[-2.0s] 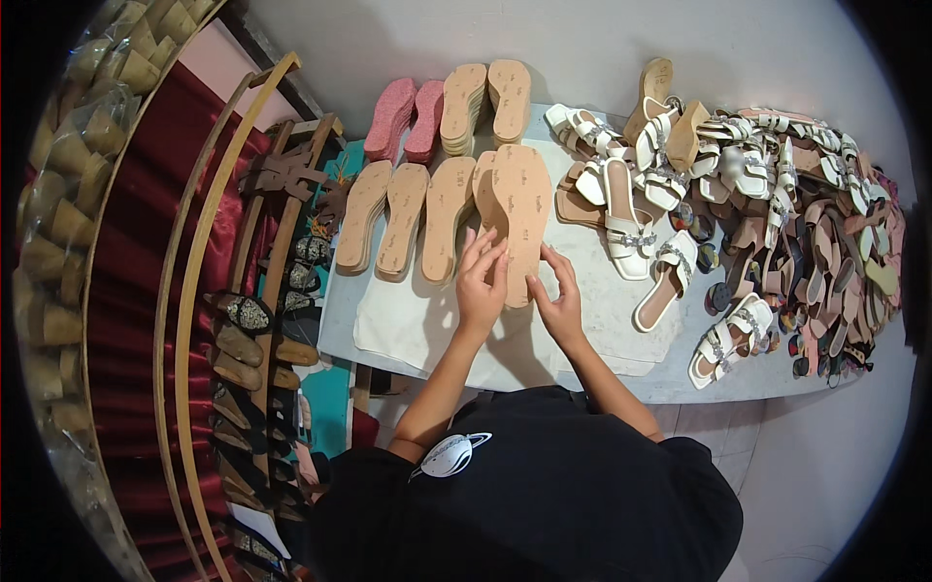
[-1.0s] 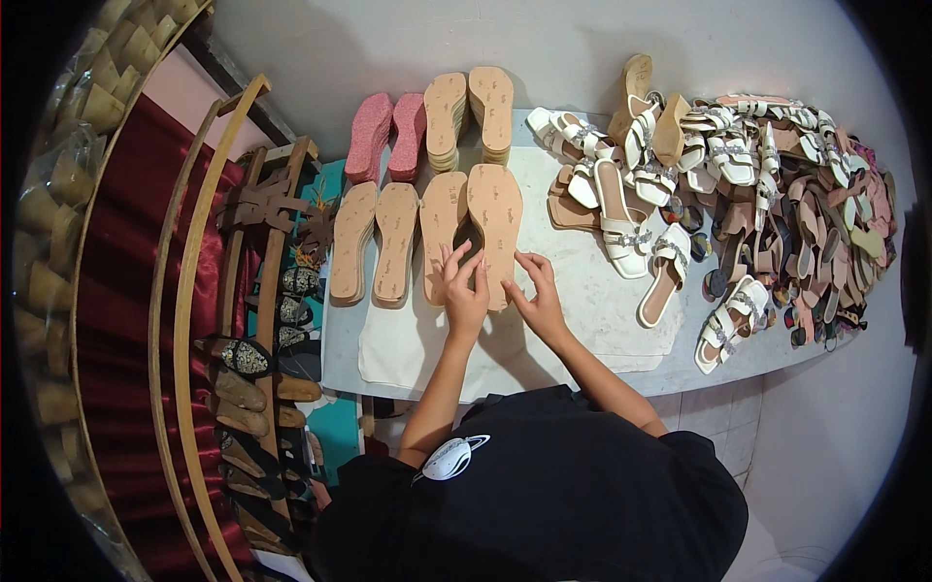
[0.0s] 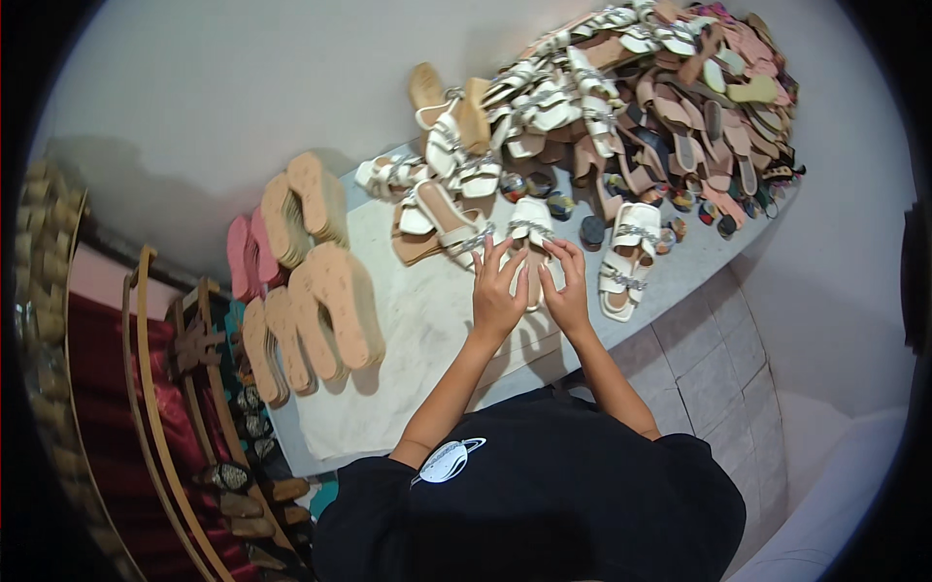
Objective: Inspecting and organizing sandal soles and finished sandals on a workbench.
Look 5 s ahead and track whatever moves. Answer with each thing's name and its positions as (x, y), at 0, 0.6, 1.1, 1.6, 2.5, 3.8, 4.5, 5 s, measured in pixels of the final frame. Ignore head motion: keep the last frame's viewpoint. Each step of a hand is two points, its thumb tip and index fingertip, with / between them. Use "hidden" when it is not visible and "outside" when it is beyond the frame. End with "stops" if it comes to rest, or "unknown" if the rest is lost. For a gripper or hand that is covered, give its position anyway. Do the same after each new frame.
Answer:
small stack of tan sandal soles: hidden hidden hidden hidden (612, 78) (628, 182) (624, 177) (624, 190)
bunch of tan soles with pale green edges: hidden hidden hidden (597, 91) (620, 106) (650, 212) (652, 198) (639, 193)
left hand: (525, 272)/(527, 254) (649, 176)/(652, 152) (609, 112)/(617, 85) (584, 102)/(582, 75) (599, 106)/(601, 68) (624, 217)/(634, 207) (621, 217)/(631, 204) (620, 238)/(631, 218)
right hand: (543, 270)/(547, 246) (654, 191)/(657, 175) (651, 125)/(650, 111) (613, 102)/(605, 88) (632, 106)/(625, 81) (665, 219)/(662, 202) (665, 230)/(673, 202) (657, 257)/(645, 239)

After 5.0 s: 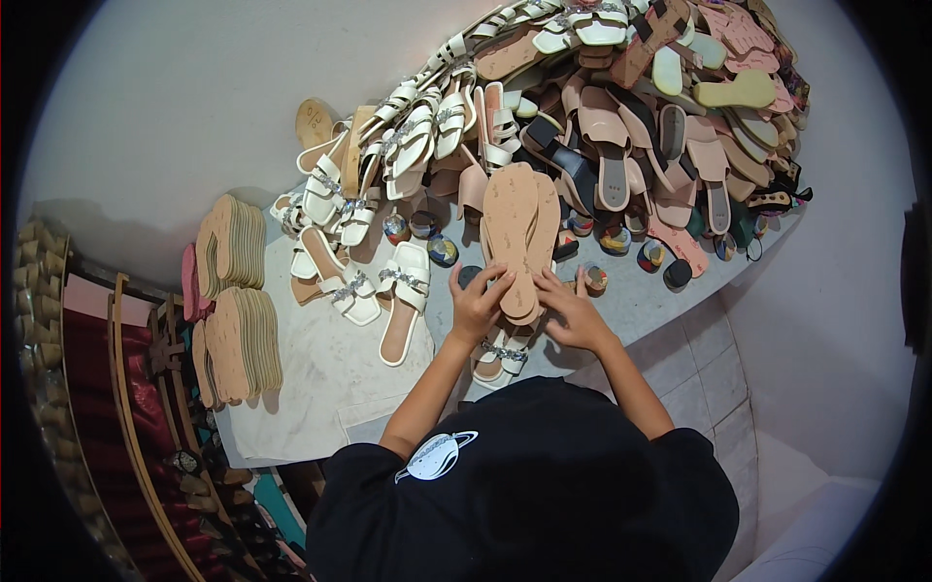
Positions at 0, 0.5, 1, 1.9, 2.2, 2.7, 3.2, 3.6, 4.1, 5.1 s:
small stack of tan sandal soles: (511, 237) (520, 239) (507, 237) (372, 334) (329, 354) (267, 361) (213, 368) (228, 350) stops
left hand: (502, 295)/(511, 275) (517, 282)/(493, 250) (501, 280)/(479, 248) (379, 376)/(370, 343) (338, 385)/(332, 356) (279, 391)/(276, 369) (222, 393)/(218, 376) (228, 365)/(225, 355) (232, 359)/(228, 348) (237, 361)/(232, 351)
right hand: (552, 319)/(536, 297) (533, 310)/(545, 275) (522, 321)/(535, 276) (390, 386)/(362, 333) (331, 392)/(314, 347) (315, 450)/(292, 416) (246, 422)/(241, 414) (242, 409)/(227, 386) (248, 409)/(237, 393) (256, 410)/(242, 392)

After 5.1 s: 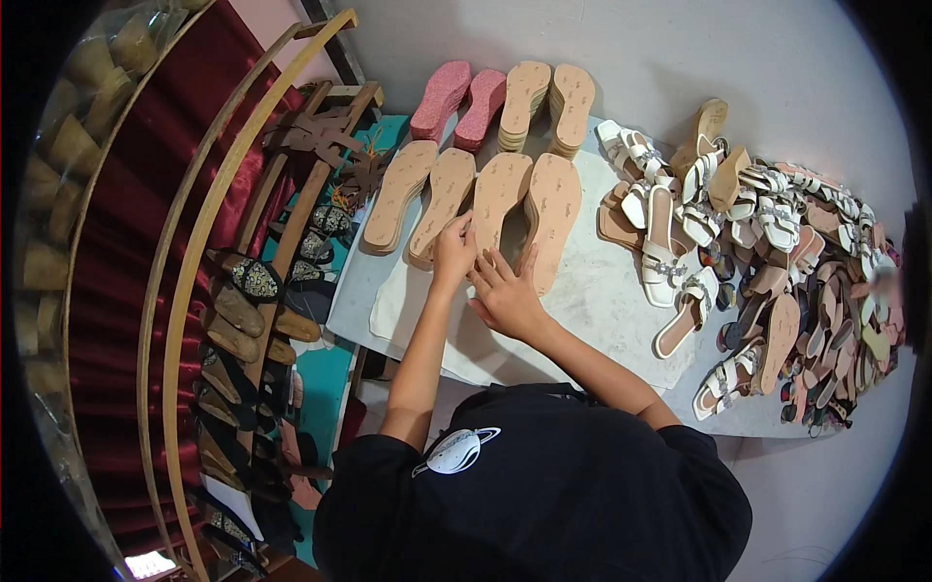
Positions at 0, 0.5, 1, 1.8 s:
left hand: (473, 229)/(470, 212) (491, 235)/(484, 217) (526, 212)/(517, 210) (527, 206)/(537, 209)
right hand: (475, 303)/(475, 272) (515, 291)/(512, 269) (554, 253)/(573, 227) (567, 234)/(569, 219)

